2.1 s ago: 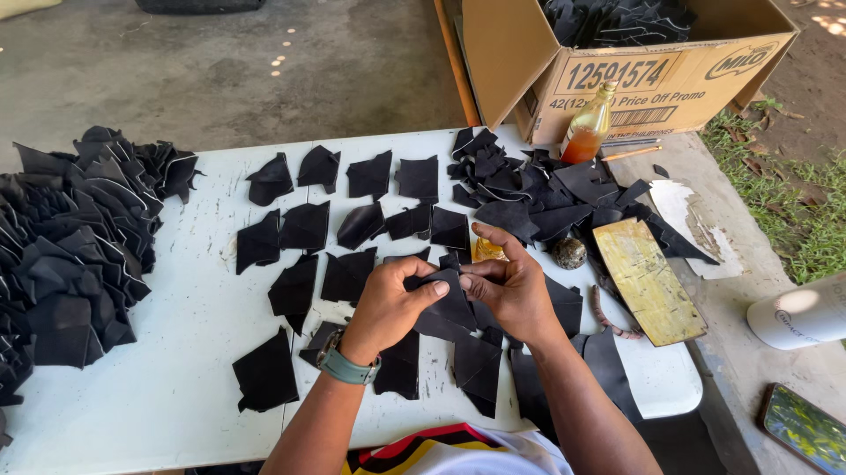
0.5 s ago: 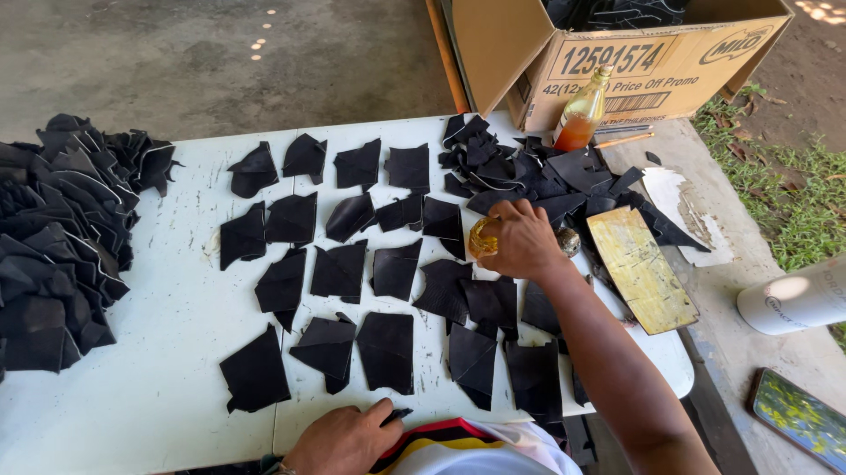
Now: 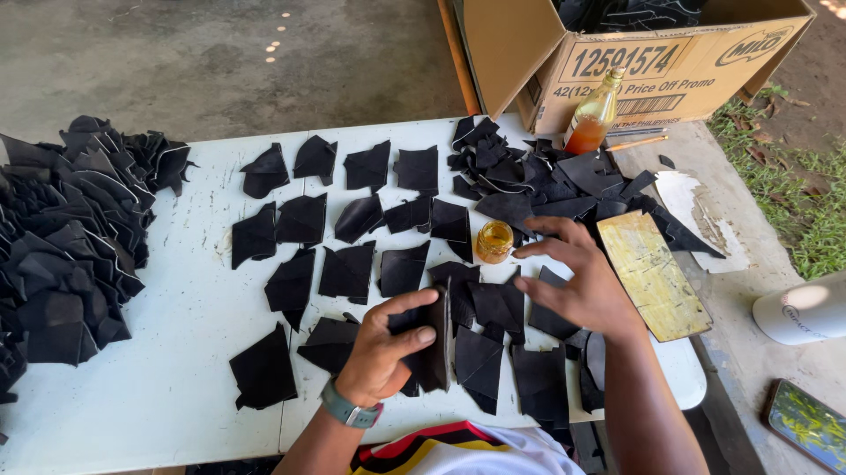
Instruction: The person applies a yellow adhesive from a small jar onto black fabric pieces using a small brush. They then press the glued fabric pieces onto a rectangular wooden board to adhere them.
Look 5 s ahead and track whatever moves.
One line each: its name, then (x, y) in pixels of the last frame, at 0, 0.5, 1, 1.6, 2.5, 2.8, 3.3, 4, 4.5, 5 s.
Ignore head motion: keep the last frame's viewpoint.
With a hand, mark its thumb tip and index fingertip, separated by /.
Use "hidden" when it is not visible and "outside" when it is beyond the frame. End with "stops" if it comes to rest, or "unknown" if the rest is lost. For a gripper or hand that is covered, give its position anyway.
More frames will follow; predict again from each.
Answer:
black fabric piece: (426, 336) (452, 329) (450, 330) (448, 329) (447, 330) (440, 303) (430, 293) (424, 300) (426, 293) (435, 292)
left hand: (432, 337)/(435, 297) (455, 331)/(459, 288) (454, 329)/(458, 286) (452, 327)/(455, 289) (450, 319)/(452, 287) (449, 293)/(445, 268) (441, 314)/(406, 250) (430, 317)/(425, 285) (429, 317)/(424, 278) (435, 311)/(431, 274)
right hand: (518, 289)/(519, 256) (511, 328)/(499, 273) (493, 365)/(481, 322) (502, 372)/(478, 334) (483, 333)/(483, 281) (465, 353)/(490, 278) (508, 267)/(509, 237) (509, 263)/(499, 231) (517, 307)/(503, 273) (493, 370)/(476, 326)

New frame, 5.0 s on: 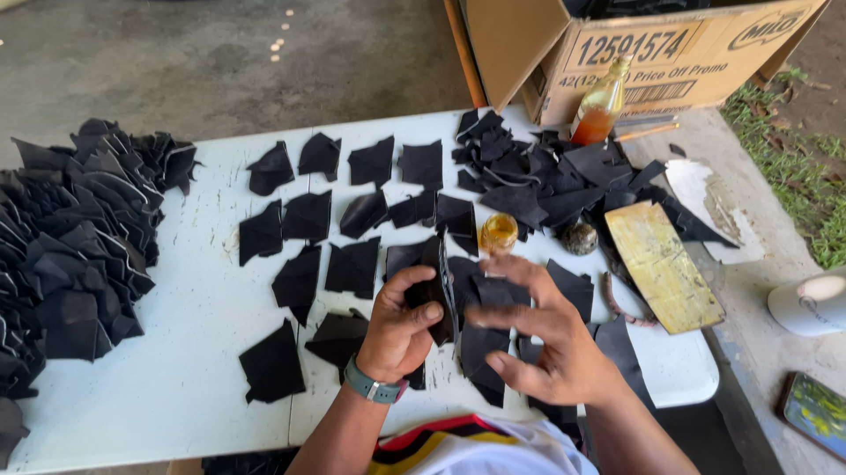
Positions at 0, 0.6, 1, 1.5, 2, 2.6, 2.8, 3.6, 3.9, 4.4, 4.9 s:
black fabric piece: (434, 288) (433, 279) (437, 277) (432, 276) (438, 290) (429, 277) (428, 281) (434, 287) (429, 282) (423, 282) (446, 305)
left hand: (434, 307)/(429, 270) (436, 303)/(425, 266) (440, 305)/(432, 263) (436, 302)/(428, 260) (436, 306)/(433, 273) (429, 294)/(420, 266) (427, 293)/(420, 268) (440, 312)/(437, 277) (445, 305)/(436, 269) (431, 300)/(422, 263) (439, 307)/(444, 286)
right hand: (491, 363)/(473, 320) (467, 336)/(470, 310) (472, 362)/(473, 309) (479, 399)/(469, 351) (488, 375)/(476, 313) (471, 400)/(463, 345) (480, 412)/(471, 349) (501, 368)/(480, 337) (498, 355)/(479, 330) (485, 388)/(459, 369) (492, 349)/(472, 315)

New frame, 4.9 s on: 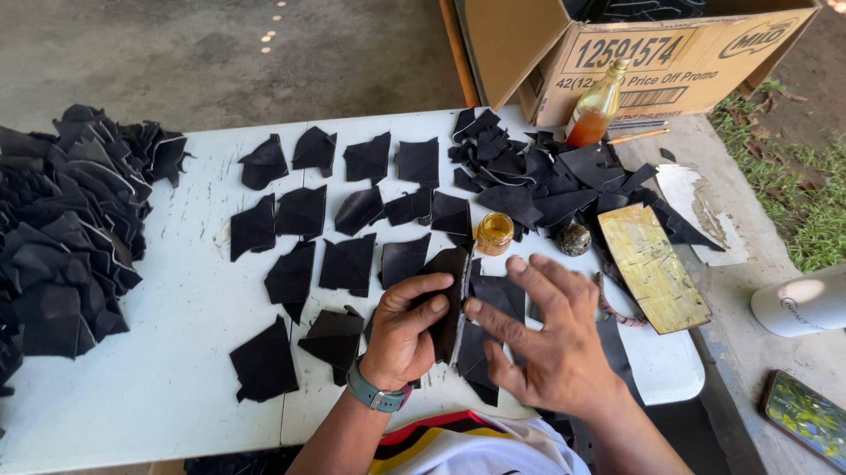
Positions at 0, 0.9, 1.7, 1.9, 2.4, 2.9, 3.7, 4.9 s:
black fabric piece: (444, 301) (446, 309) (439, 317) (344, 281) (237, 288) (237, 304) stops
small jar of yellow adhesive: (493, 234) (493, 234) (493, 234) (493, 234) (493, 234) (493, 234) (493, 234) (526, 288)
dark crusty jar lid: (572, 239) (572, 239) (572, 239) (572, 239) (572, 239) (572, 239) (572, 239) (565, 264)
left hand: (440, 303)/(446, 281) (442, 314)/(447, 287) (455, 329)/(457, 306) (370, 304)/(373, 286) (239, 287)/(222, 257) (280, 352)/(263, 323) (269, 350)/(254, 319) (523, 285)/(540, 275)
right hand: (494, 346)/(476, 312) (489, 327)/(475, 279) (493, 337)/(500, 270) (510, 322)/(547, 247) (514, 321)/(552, 251) (514, 326)/(541, 263) (596, 267)/(621, 221) (571, 280)/(569, 223)

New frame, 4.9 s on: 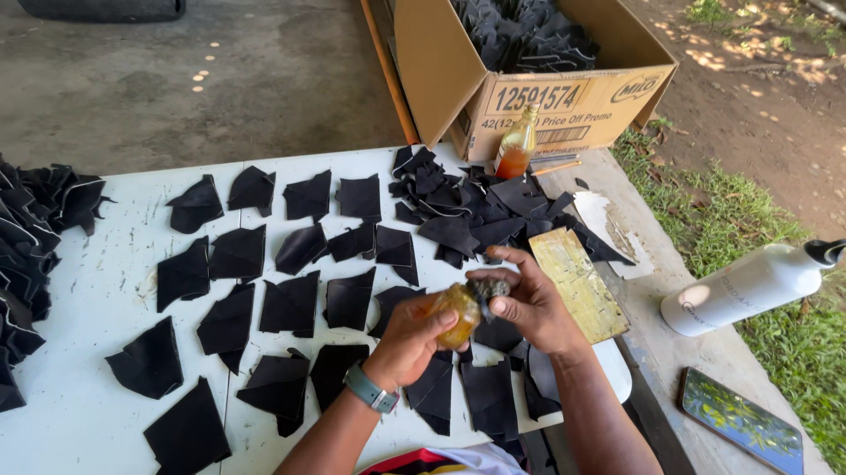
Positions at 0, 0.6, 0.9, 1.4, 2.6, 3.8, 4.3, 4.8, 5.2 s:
small jar of yellow adhesive: (455, 317) (456, 342) (457, 327) (441, 322) (520, 271) stops
dark crusty jar lid: (489, 292) (486, 318) (472, 293) (446, 287) (523, 257) stops
left hand: (450, 315)/(469, 303) (486, 371)/(471, 312) (487, 333)/(457, 276) (454, 320)/(447, 273) (455, 332)/(434, 290) (392, 263)/(363, 218) (271, 270)/(299, 189) (347, 251)/(323, 203) (313, 226)/(343, 190)
right hand: (494, 306)/(491, 253) (490, 337)/(482, 276) (474, 307)/(482, 270) (446, 316)/(450, 302) (502, 275)/(537, 225) (403, 316)/(390, 269) (389, 365)/(366, 299) (378, 367)/(371, 301) (419, 404)/(386, 324)

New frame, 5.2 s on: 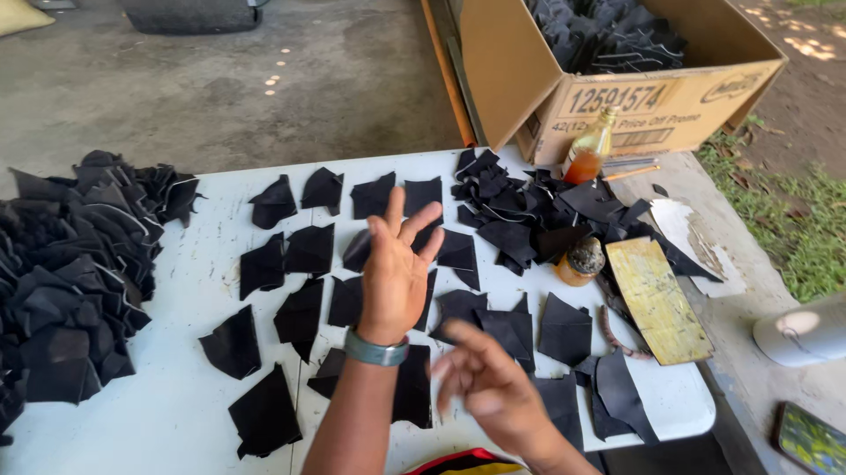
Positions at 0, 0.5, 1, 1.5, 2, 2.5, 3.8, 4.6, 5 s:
left hand: (381, 225)/(407, 191) (467, 278)/(488, 295) (545, 343)/(552, 347) (557, 303)/(557, 320) (519, 306)/(521, 329) (490, 282)/(511, 305) (465, 277)/(462, 286) (430, 269)/(440, 297) (468, 337)/(486, 332)
right hand: (485, 403)/(451, 323) (503, 366)/(462, 304) (525, 458)/(536, 325) (517, 438)/(522, 327) (496, 448)/(501, 325) (588, 373)/(494, 314) (479, 358)/(478, 348) (462, 401)/(467, 326) (539, 376)/(507, 343)

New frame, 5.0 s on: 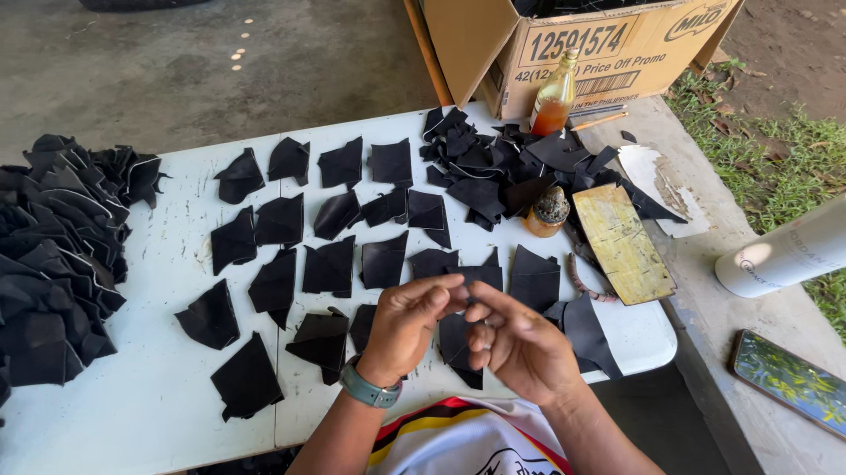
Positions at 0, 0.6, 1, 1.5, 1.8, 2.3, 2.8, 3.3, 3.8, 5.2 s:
yellow-stained rectangular board: (623, 244) (623, 244) (623, 244) (623, 244) (618, 221) (695, 201) (390, 289) (366, 301) (389, 317) (324, 270)
squarish black fabric piece: (390, 162) (390, 162) (390, 162) (390, 162) (390, 162) (390, 162) (390, 162) (390, 162) (390, 162) (400, 186)
left hand: (439, 289)/(458, 283) (515, 385)/(542, 393) (487, 371)/(492, 375) (454, 358)/(459, 343) (453, 358)/(451, 346) (433, 336)/(429, 319) (341, 286)/(401, 267) (356, 278)/(410, 262) (359, 282)/(403, 270) (328, 281)/(352, 266)
right hand: (508, 320)/(479, 293) (526, 375)/(518, 357) (631, 410)/(633, 393) (650, 335)/(645, 318) (619, 262)/(675, 218) (694, 258)/(699, 249) (447, 311)/(437, 294) (451, 354)/(429, 335) (429, 357)/(425, 367) (428, 208)/(413, 179)

